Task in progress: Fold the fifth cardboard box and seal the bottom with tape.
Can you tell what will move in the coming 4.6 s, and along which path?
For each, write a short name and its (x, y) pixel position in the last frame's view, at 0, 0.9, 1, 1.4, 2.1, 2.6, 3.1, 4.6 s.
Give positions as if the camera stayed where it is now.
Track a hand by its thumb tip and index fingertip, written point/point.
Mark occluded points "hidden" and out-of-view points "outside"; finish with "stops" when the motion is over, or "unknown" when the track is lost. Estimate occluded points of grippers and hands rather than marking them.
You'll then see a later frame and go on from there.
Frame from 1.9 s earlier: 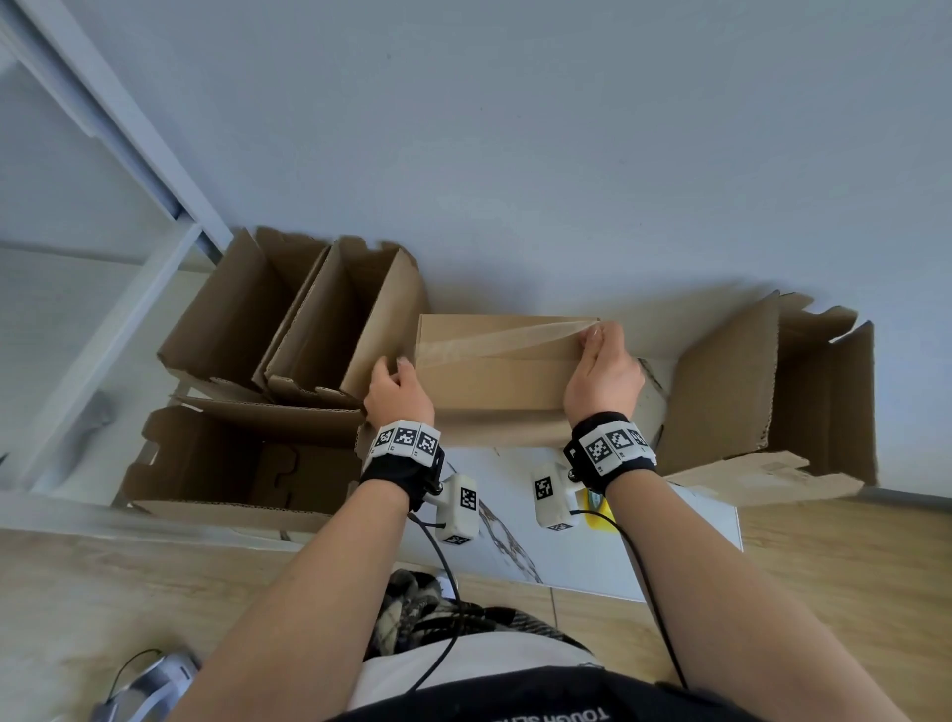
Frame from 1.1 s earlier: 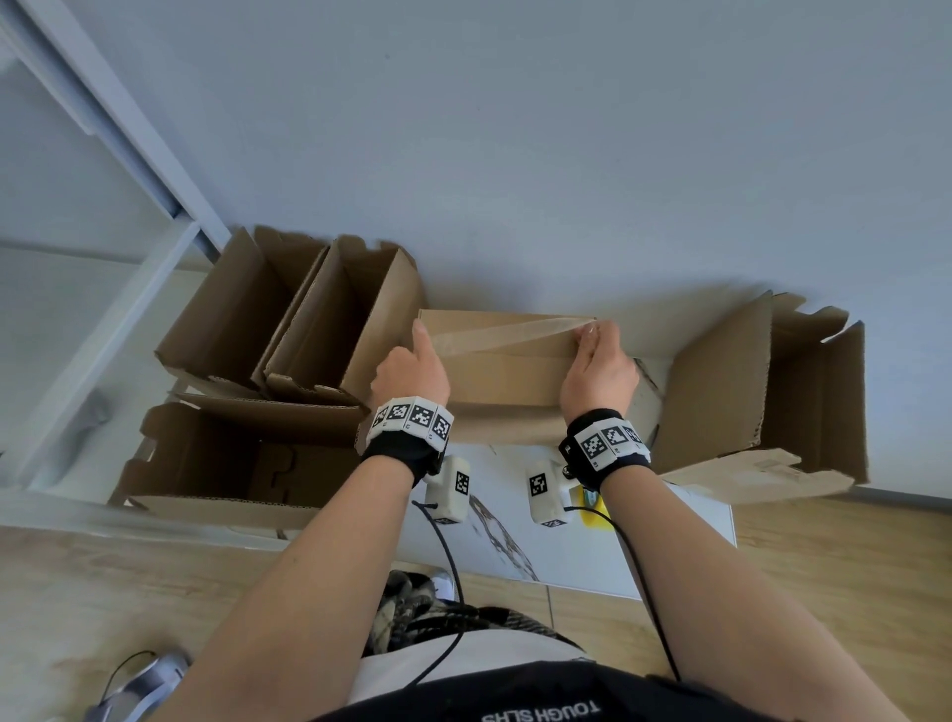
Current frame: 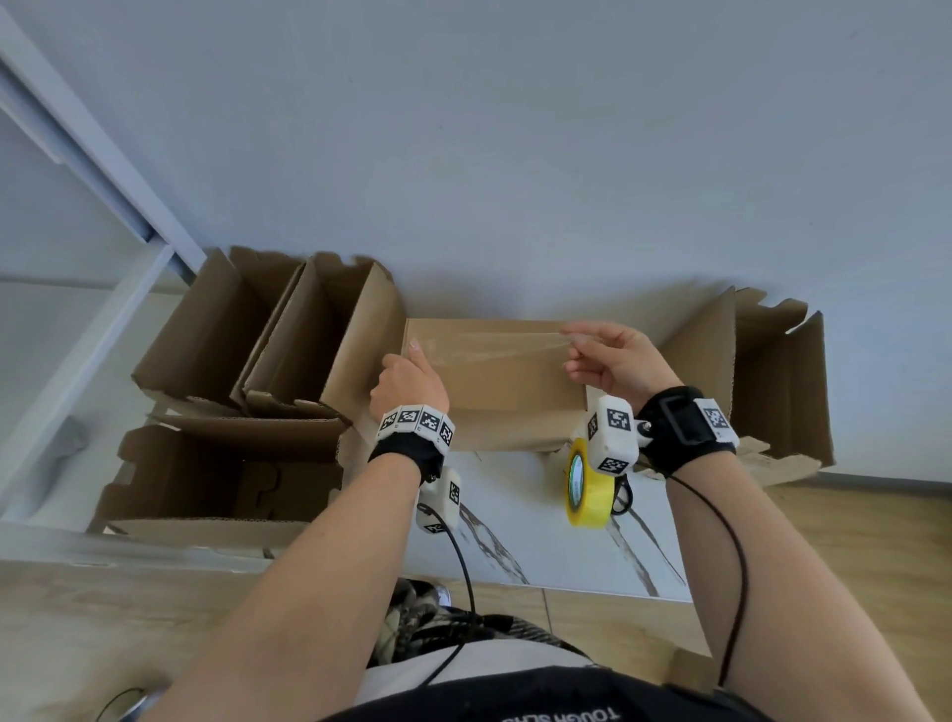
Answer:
brown cardboard box: (494, 380) (495, 384) (496, 384) (493, 386) (497, 393) (508, 388) (533, 366) (545, 355)
strip of clear tape: (491, 347) (502, 362) (504, 364) (504, 374) (506, 385) (506, 392) (534, 350) (551, 324)
left hand: (412, 341)/(402, 370) (416, 340)/(401, 366) (416, 340)/(401, 366) (415, 341)/(400, 366) (418, 344)/(402, 368) (433, 363)/(418, 394) (526, 389)/(464, 303) (522, 359)/(490, 299)
right hand: (576, 339)/(565, 331) (581, 366)/(587, 353) (583, 368)/(587, 355) (585, 402)/(594, 397) (607, 384)/(591, 398) (580, 354)/(589, 331) (616, 318)/(617, 293) (641, 314)/(648, 295)

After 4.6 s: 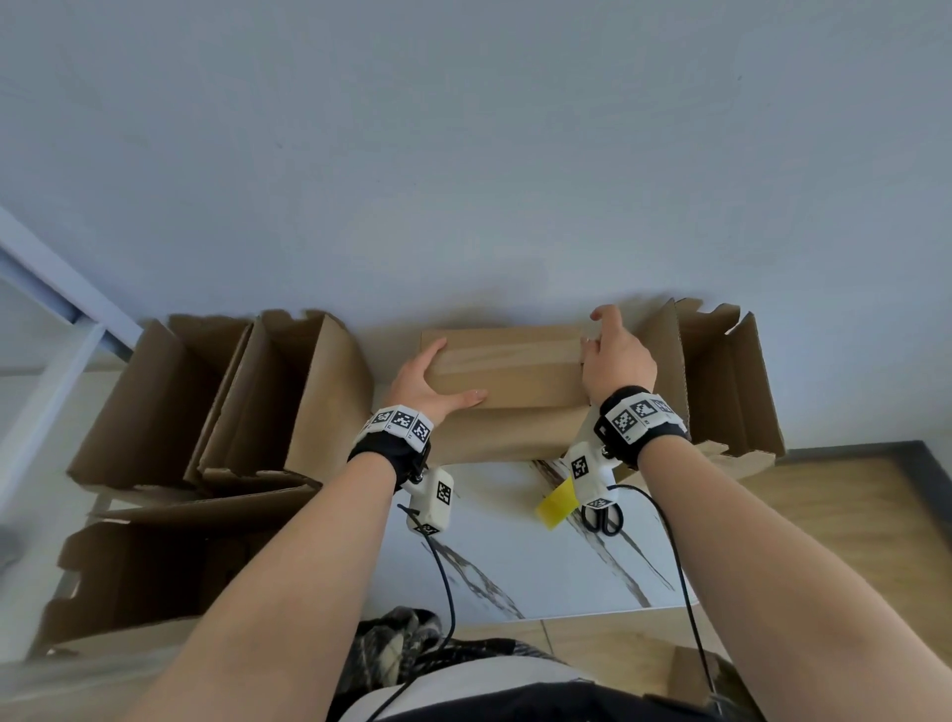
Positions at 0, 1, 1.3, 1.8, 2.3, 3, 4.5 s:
brown cardboard box: (509, 387) (504, 386) (502, 387) (493, 392) (492, 393) (480, 382) (487, 401)
strip of clear tape: (510, 356) (510, 361) (507, 364) (496, 375) (492, 376) (478, 363) hidden
left hand: (487, 395)/(447, 339) (478, 350)/(427, 343) (440, 348)/(415, 366) (434, 364)/(406, 384) (413, 363)/(406, 371) (390, 382)/(395, 364) (374, 351)/(382, 380)
right hand: (594, 337)/(597, 317) (585, 350)/(593, 336) (586, 352)/(591, 338) (578, 352)/(578, 349) (580, 362)/(572, 365) (550, 366)/(552, 355) (623, 355)/(583, 377)

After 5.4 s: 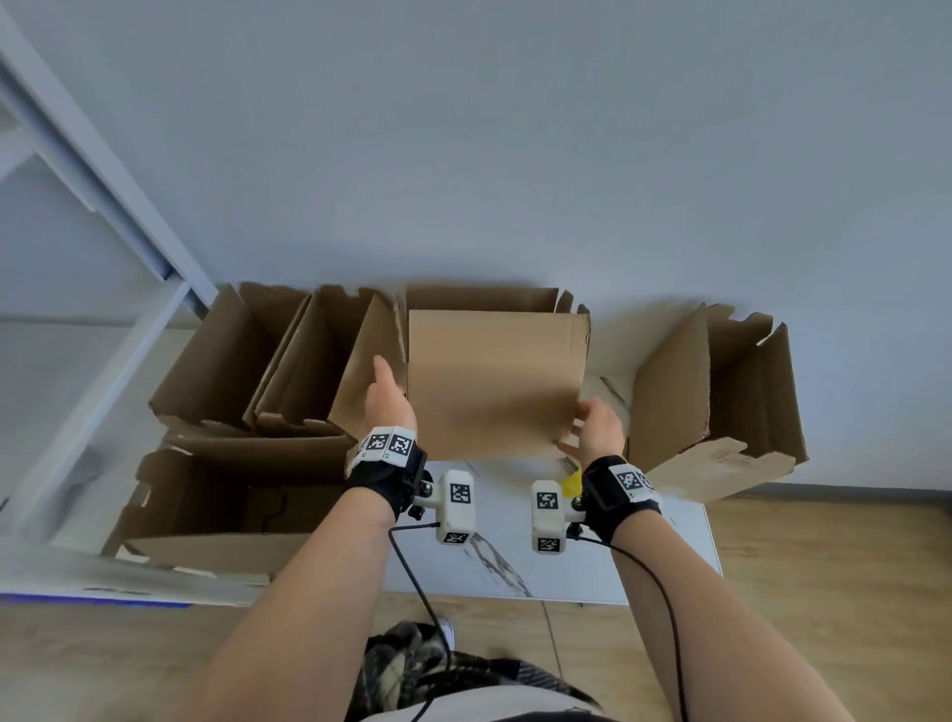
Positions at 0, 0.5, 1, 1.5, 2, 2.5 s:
brown cardboard box: (495, 372) (474, 400) (468, 383) (466, 362) stops
left hand: (374, 356)/(402, 380) (401, 370)/(391, 376) (394, 379)/(385, 349) (405, 351)/(385, 322) (445, 314)/(449, 290) (513, 398)/(523, 394)
right hand: (586, 404)/(567, 409) (554, 406)/(546, 409) (543, 375)/(530, 380) (540, 360)/(542, 359) (586, 380)/(592, 372) (598, 476)/(607, 472)

